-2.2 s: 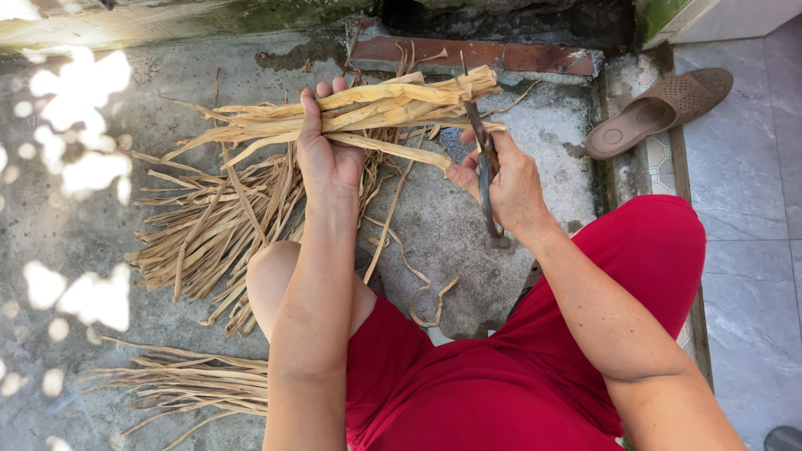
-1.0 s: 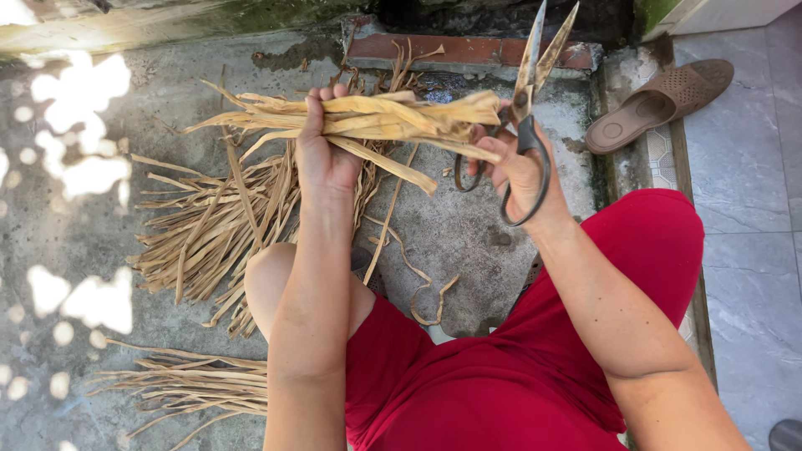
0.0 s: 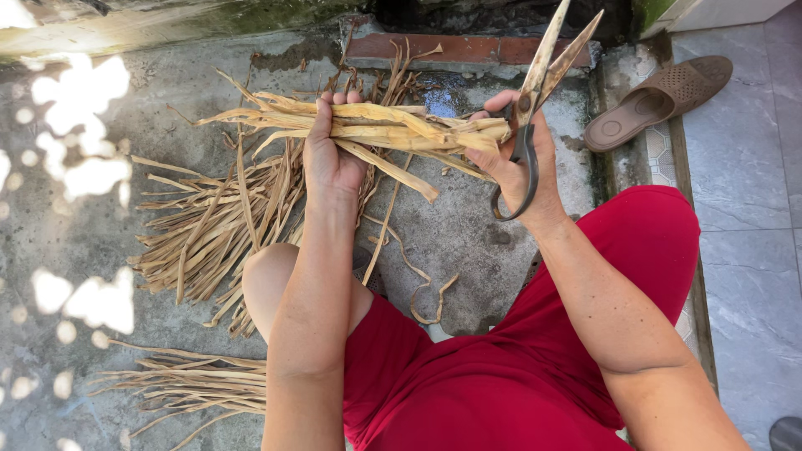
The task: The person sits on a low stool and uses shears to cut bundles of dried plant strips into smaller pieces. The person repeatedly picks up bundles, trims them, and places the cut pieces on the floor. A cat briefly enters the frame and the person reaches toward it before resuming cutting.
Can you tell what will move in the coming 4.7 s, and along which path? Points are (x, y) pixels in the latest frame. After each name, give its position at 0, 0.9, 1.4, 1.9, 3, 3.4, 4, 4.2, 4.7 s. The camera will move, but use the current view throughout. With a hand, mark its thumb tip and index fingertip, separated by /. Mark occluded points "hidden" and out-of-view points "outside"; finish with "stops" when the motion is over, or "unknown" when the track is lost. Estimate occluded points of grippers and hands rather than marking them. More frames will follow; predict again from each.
large metal shears with black handles: (526, 108) (550, 99) (491, 130) (474, 149) (495, 161) (510, 141) (519, 150) (533, 133) (536, 132)
bundle of dried plant strips: (353, 125) (295, 98) (306, 104) (333, 99) (363, 114) (421, 124) stops
left hand: (317, 100)/(328, 94) (315, 90)/(301, 60) (316, 92)/(308, 58) (367, 104)/(369, 82) (377, 113)/(388, 102) (434, 152)/(439, 138) (409, 145)/(432, 143) (412, 148)/(418, 171) (408, 151)/(416, 166)
right hand: (471, 148)/(495, 106) (499, 131)/(512, 98) (469, 164)/(472, 138) (438, 182)/(456, 140) (468, 190)/(484, 154) (476, 169)/(508, 124) (485, 175)/(512, 140) (498, 164)/(523, 129) (501, 161)/(524, 128)

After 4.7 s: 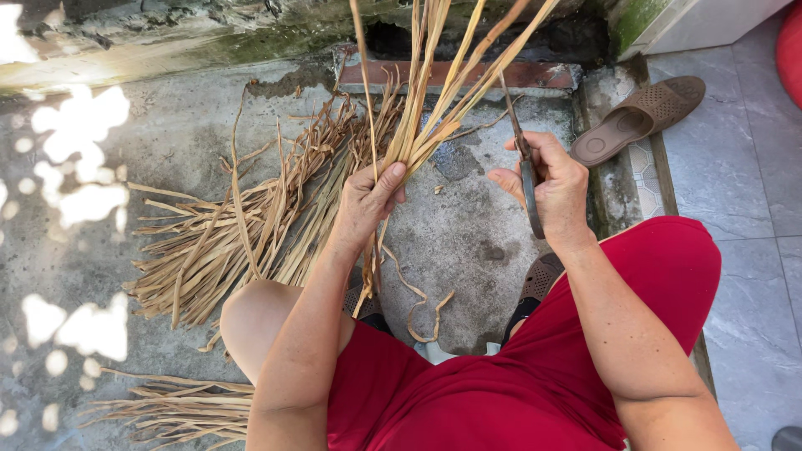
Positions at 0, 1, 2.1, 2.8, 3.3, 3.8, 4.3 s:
large metal shears with black handles: (521, 148) (521, 156) (480, 180) (487, 177) (481, 179) (488, 176) (502, 166)
bundle of dried plant strips: (411, 140) (399, 148) (404, 143) (399, 147) (391, 153) (384, 154) (353, 151)
left hand: (400, 167)/(409, 182) (402, 172)/(405, 170) (401, 166)/(409, 153) (400, 169)/(406, 158) (394, 167)/(396, 156) (384, 169)/(386, 161) (350, 165)/(350, 154)
right hand: (489, 175)/(510, 144) (491, 179)/(503, 158) (459, 210)/(477, 172) (463, 205)/(483, 166) (461, 208)/(480, 168) (464, 206)/(483, 172) (484, 190)/(489, 178)

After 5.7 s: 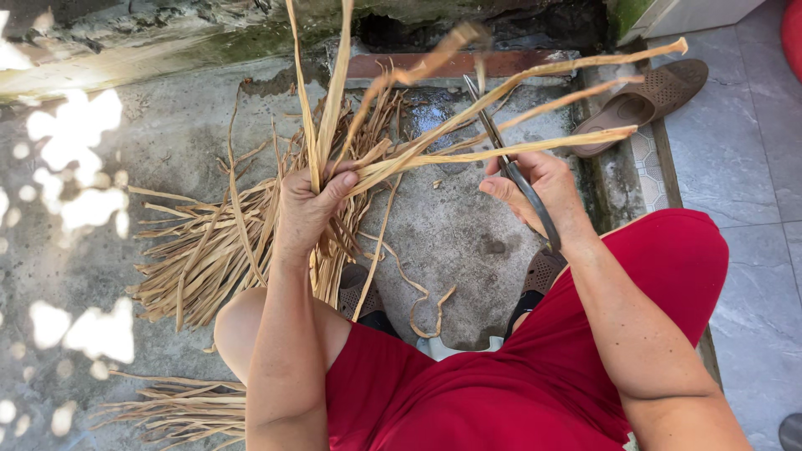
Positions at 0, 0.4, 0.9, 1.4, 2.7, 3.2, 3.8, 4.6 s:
large metal shears with black handles: (505, 158) (495, 168) (490, 169) (541, 144) (555, 134) (540, 131) (517, 147) (488, 167)
bundle of dried plant strips: (353, 163) (337, 142) (360, 150) (361, 147) (323, 149) (330, 151) (374, 171) (377, 172)
left hand: (353, 179)/(354, 167) (342, 165)/(341, 156) (361, 164)/(366, 182) (357, 170)/(364, 176) (316, 170)/(318, 170) (325, 175)/(328, 170) (367, 191)/(367, 179) (382, 192)/(377, 177)
right hand: (482, 186)/(491, 176) (474, 200)/(488, 175) (465, 200)/(483, 165) (504, 166)/(522, 138) (519, 150)/(529, 139) (518, 147)/(522, 147) (490, 173)/(500, 150) (464, 201)/(481, 170)

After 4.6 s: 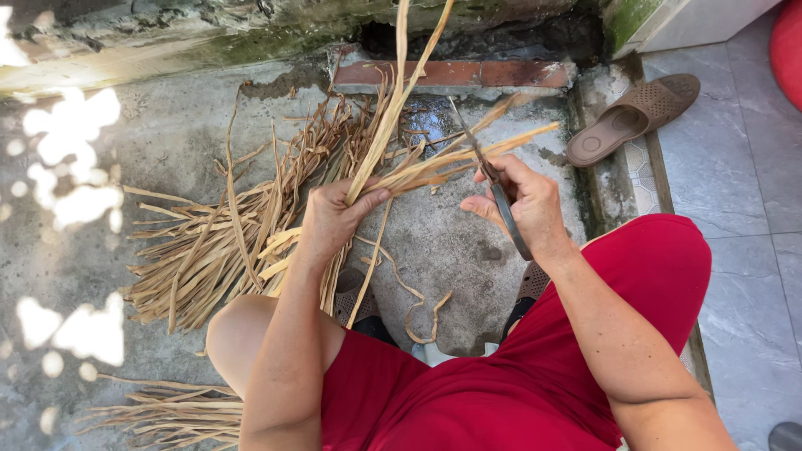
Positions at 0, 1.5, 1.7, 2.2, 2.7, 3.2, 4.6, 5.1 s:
large metal shears with black handles: (489, 173) (523, 129) (523, 110) (539, 124) (567, 115) (498, 144) (535, 161) hidden
bundle of dried plant strips: (378, 175) (377, 246) (374, 254) (352, 229) (344, 238) (356, 273) (491, 155) (196, 297)
left hand: (384, 195)/(378, 179) (382, 273)/(379, 247) (368, 273)/(376, 252) (329, 245)/(324, 254) (329, 259)/(335, 246) (340, 286)/(348, 269) (496, 217)/(462, 145) (144, 323)/(162, 316)
right hand: (464, 206)/(482, 175) (515, 143)/(509, 137) (505, 129)/(505, 121) (508, 147)/(523, 122) (538, 128)/(545, 118) (488, 147)/(486, 156) (502, 128)/(509, 113) unknown

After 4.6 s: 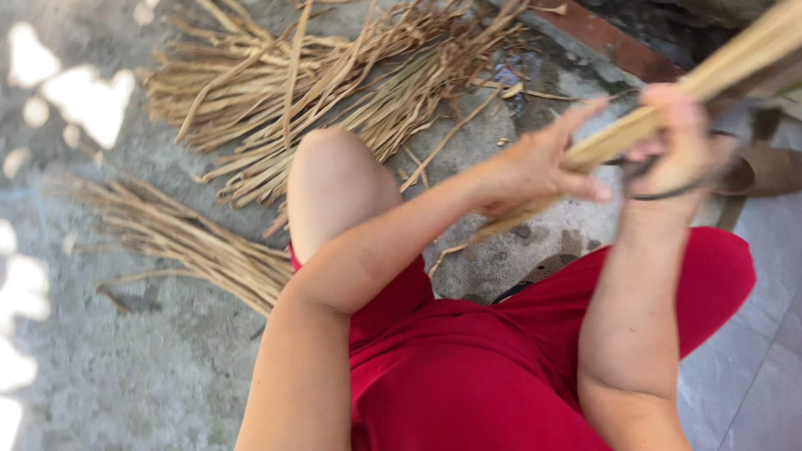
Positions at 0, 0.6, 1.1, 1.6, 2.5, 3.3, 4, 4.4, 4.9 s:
large metal shears with black handles: (677, 157) hidden hidden (668, 177) (718, 168) (718, 134) (659, 173) (620, 127) (587, 128)
bundle of dried plant strips: (633, 128) (247, 128) (120, 231) (202, 250) (187, 242) stops
bundle of dried plant strips: hidden hidden hidden hidden (359, 141) (276, 124) (126, 45) (349, 69) (469, 107)
left hand: (605, 195)/(602, 104) (213, 124)/(233, 126) (144, 223)/(128, 216) (280, 282)/(240, 297) (326, 177)/(317, 164) (275, 147)/(268, 121) (144, 12)/(155, 23) (340, 29)/(359, 34) (502, 131)/(510, 131)

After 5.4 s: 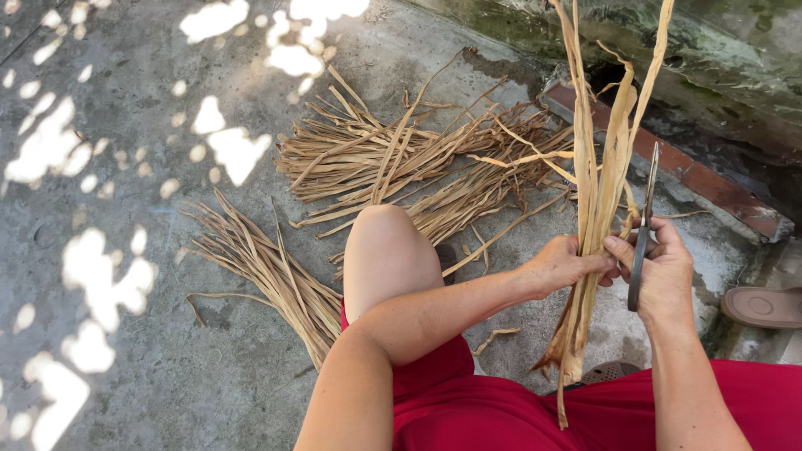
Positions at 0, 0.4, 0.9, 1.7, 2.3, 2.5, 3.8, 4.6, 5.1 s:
large metal shears with black handles: (644, 228) (679, 225) (632, 234) (665, 241) (714, 275) (694, 277) (673, 278) (664, 268) (651, 271)
bundle of dried plant strips: (598, 213) (579, 197) (589, 200) (566, 170) (541, 152) (538, 149) (532, 143) (552, 150) (546, 149)
left hand: (613, 261)/(616, 262) (595, 232)/(606, 227) (604, 210)/(618, 206) (585, 163)/(595, 144) (541, 123)/(545, 102) (554, 138)/(543, 107) (550, 133)/(553, 114) (565, 141)/(573, 116) (562, 136)/(570, 116)
right hand: (612, 241)/(631, 226) (629, 236)/(657, 222) (603, 249)/(619, 231) (625, 251)/(650, 233) (676, 271)/(691, 266) (678, 267)/(673, 266) (641, 291)/(670, 274) (616, 279)/(639, 267) (618, 292)/(647, 269)

